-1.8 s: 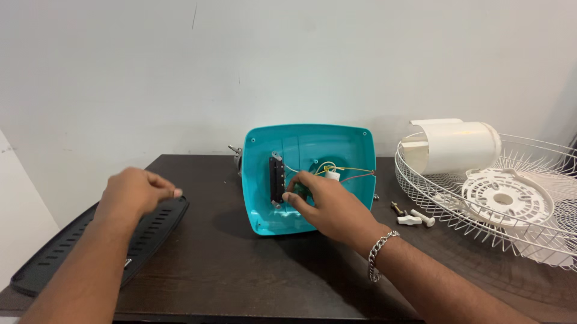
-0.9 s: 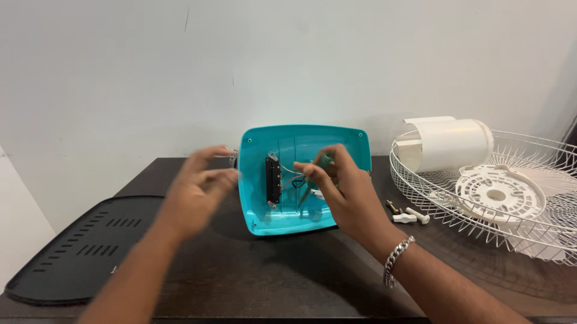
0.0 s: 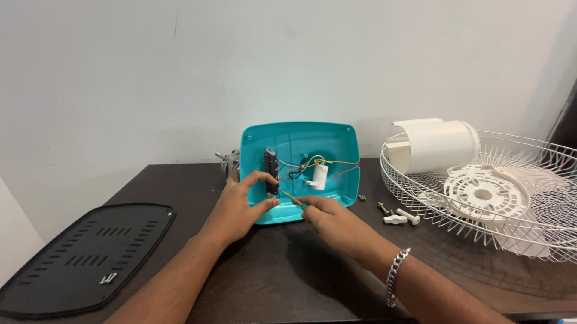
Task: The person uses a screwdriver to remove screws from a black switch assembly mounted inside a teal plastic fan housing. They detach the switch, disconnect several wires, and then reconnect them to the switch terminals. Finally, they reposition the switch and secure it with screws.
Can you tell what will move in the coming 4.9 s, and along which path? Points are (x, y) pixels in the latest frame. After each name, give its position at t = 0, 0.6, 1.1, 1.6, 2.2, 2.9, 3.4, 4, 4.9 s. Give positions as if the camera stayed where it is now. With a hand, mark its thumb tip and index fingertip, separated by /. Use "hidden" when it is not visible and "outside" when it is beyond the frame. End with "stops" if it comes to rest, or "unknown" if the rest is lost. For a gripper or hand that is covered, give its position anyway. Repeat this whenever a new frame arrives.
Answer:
green-handled screwdriver: (300, 203) (288, 210) (295, 212) (293, 210) (278, 205) (284, 205) hidden hidden (293, 219)
left hand: (279, 204)/(273, 182) (277, 206)/(276, 180) (278, 206)/(276, 183) (280, 206)/(276, 184) (277, 207)/(276, 187) (276, 206)/(276, 199) (271, 203)/(272, 197) (273, 203)/(271, 197) (273, 203)/(252, 191)
right hand: (306, 213)/(295, 205) (293, 215)/(288, 214) (292, 217)/(291, 206) (292, 217)/(292, 207) (281, 213)/(293, 219) (289, 212)/(296, 208) (281, 202)/(294, 178) (283, 219)/(274, 192) (292, 224)/(276, 207)

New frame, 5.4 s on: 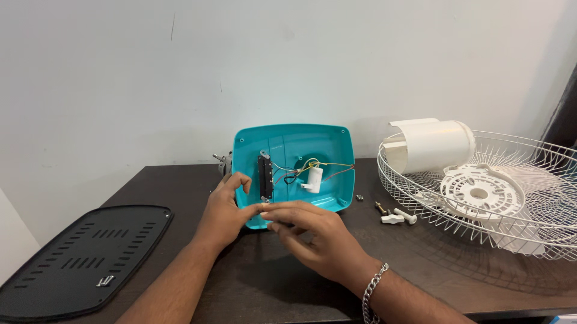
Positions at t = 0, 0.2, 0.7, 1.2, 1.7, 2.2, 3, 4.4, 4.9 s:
teal plastic fan housing: (294, 176) (294, 175) (293, 176) (293, 174) (294, 176) (294, 176) (284, 176) stops
green-handled screwdriver: (287, 225) (285, 222) (282, 216) (280, 217) (279, 219) (283, 213) (275, 227) stops
left hand: (264, 207)/(245, 194) (264, 209)/(244, 194) (265, 210)/(244, 195) (268, 210)/(264, 196) (265, 211)/(268, 198) (267, 210)/(271, 198) (265, 215)/(252, 199) (254, 216)/(254, 208) (258, 215)/(242, 213)
right hand: (276, 234)/(266, 218) (269, 235)/(262, 216) (273, 230)/(267, 205) (271, 229)/(264, 211) (275, 231)/(266, 209) (277, 224)/(271, 207) (265, 237)/(269, 225) (263, 238)/(268, 226) (261, 240)/(267, 228)

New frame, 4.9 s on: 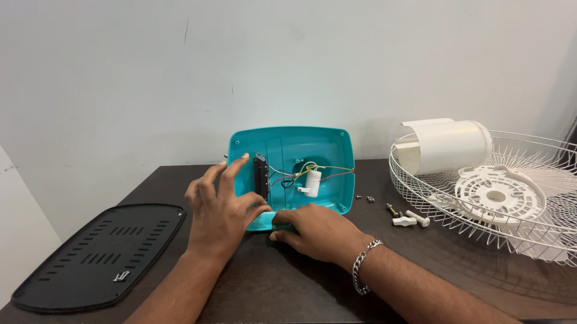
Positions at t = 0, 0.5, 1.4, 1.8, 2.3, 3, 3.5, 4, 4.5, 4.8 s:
green-handled screwdriver: (283, 228) (284, 226) (283, 226) (311, 189) (343, 205) (328, 213) (328, 214) (325, 214) (314, 200) (313, 194)
small metal screw: (267, 204) (230, 184) (180, 211) hidden hidden hidden hidden hidden hidden hidden
left hand: (269, 215)/(253, 212) (227, 185)/(222, 185) (179, 208)/(177, 207) (201, 161)/(190, 163) (286, 189)/(299, 143) (296, 201)/(295, 178) (298, 206)/(296, 178) stops
right hand: (273, 240)/(278, 228) (273, 237)/(278, 227) (273, 238)/(278, 228) (297, 203)/(305, 187) (351, 196)/(355, 208) (327, 205)/(306, 217) (328, 207)/(310, 216) (325, 208)/(309, 215) (318, 201)/(316, 211) (317, 199)/(328, 207)

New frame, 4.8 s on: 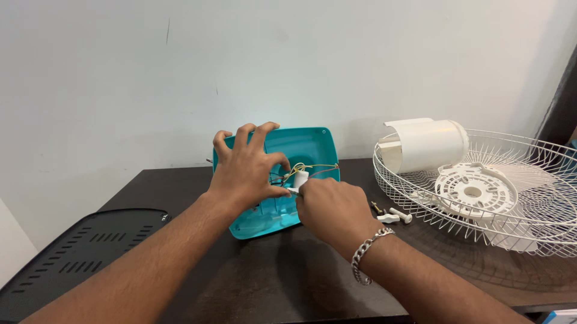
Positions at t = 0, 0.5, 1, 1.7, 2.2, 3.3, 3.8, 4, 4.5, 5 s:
green-handled screwdriver: (298, 194) (291, 192) (284, 189) (310, 211) (313, 215) (289, 194) (314, 194) (305, 192) (298, 193) (316, 200)
left hand: (286, 203)/(281, 175) (285, 204)/(283, 179) (287, 199)/(286, 177) (286, 205)/(282, 185) (289, 203)/(281, 188) (287, 199)/(284, 192) (290, 201)/(283, 194) (290, 202)/(285, 193) (288, 200)/(289, 192) (289, 198)/(289, 190)
right hand: (302, 199)/(312, 206) (297, 193)/(301, 196) (295, 201)/(300, 191) (314, 206)/(303, 217) (313, 207)/(300, 218) (280, 200)/(294, 204) (302, 195)/(319, 193) (317, 200)/(313, 204) (311, 210)/(296, 194) (309, 206)/(305, 199)

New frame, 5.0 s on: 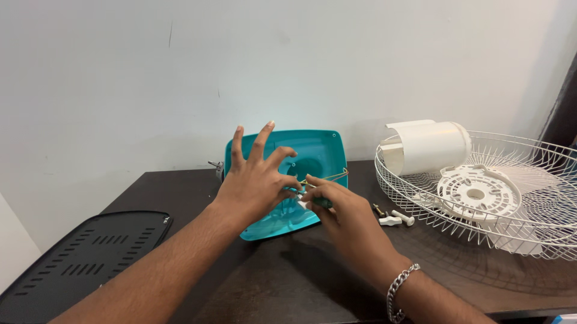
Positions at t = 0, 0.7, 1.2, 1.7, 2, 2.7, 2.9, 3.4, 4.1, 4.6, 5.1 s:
green-handled screwdriver: (319, 201) (324, 203) (316, 216) (332, 185) (329, 193) (315, 207) (314, 206) (313, 207) (330, 187) (318, 187) (314, 190)
white cylindrical capacitor: (305, 200) (305, 200) (305, 200) (305, 200) (305, 208) (301, 211) stops
small metal screw: hidden hidden hidden (299, 192) (303, 192) (180, 171) (164, 212) (165, 221) hidden hidden hidden
left hand: (292, 199)/(292, 191) (292, 202)/(293, 192) (291, 200)/(295, 192) (298, 201)/(290, 195) (301, 202)/(292, 197) (175, 175)/(169, 173) (163, 217)/(159, 214) (160, 228)/(160, 220) (243, 193)/(208, 178) (242, 209)/(227, 191) (247, 212)/(230, 189)
right hand: (312, 207)/(308, 200) (313, 202)/(323, 198) (316, 226)/(292, 216) (325, 192)/(322, 195) (311, 203)/(318, 206) (305, 212)/(315, 212) (306, 213)/(318, 215) (303, 216)/(316, 219) (300, 223)/(331, 202) (299, 220)/(320, 190) (298, 228)/(317, 193)

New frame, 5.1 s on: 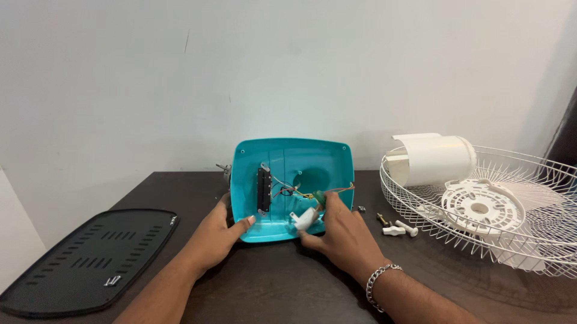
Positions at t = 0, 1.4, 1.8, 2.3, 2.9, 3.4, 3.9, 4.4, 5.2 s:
green-handled screwdriver: (320, 198) (346, 190) (343, 193) (342, 192) (354, 224) (373, 240) (394, 257) hidden hidden
black switch assembly: (264, 189) (260, 187) (267, 184) (261, 190) (286, 217) (289, 216) (289, 214) (276, 209) (293, 205)
white cylindrical capacitor: (306, 220) (319, 222) (313, 228) (318, 226) (318, 226) (322, 226) (332, 220) (338, 221) (341, 220)
left hand: (252, 217)/(236, 193) (270, 200)/(246, 191) (273, 189)/(257, 196) (262, 200)/(251, 203) (266, 227)/(258, 222) (296, 219)/(262, 187) (291, 215)/(283, 200) (277, 201)/(262, 180) (307, 209)/(301, 199)
right hand: (302, 235)/(322, 201) (320, 208)/(334, 201) (319, 212)/(329, 200) (335, 202)/(338, 203) (356, 228)/(348, 217) (318, 228)/(343, 224) (321, 224)/(334, 204) (334, 209)/(328, 202) (339, 207)/(313, 206)

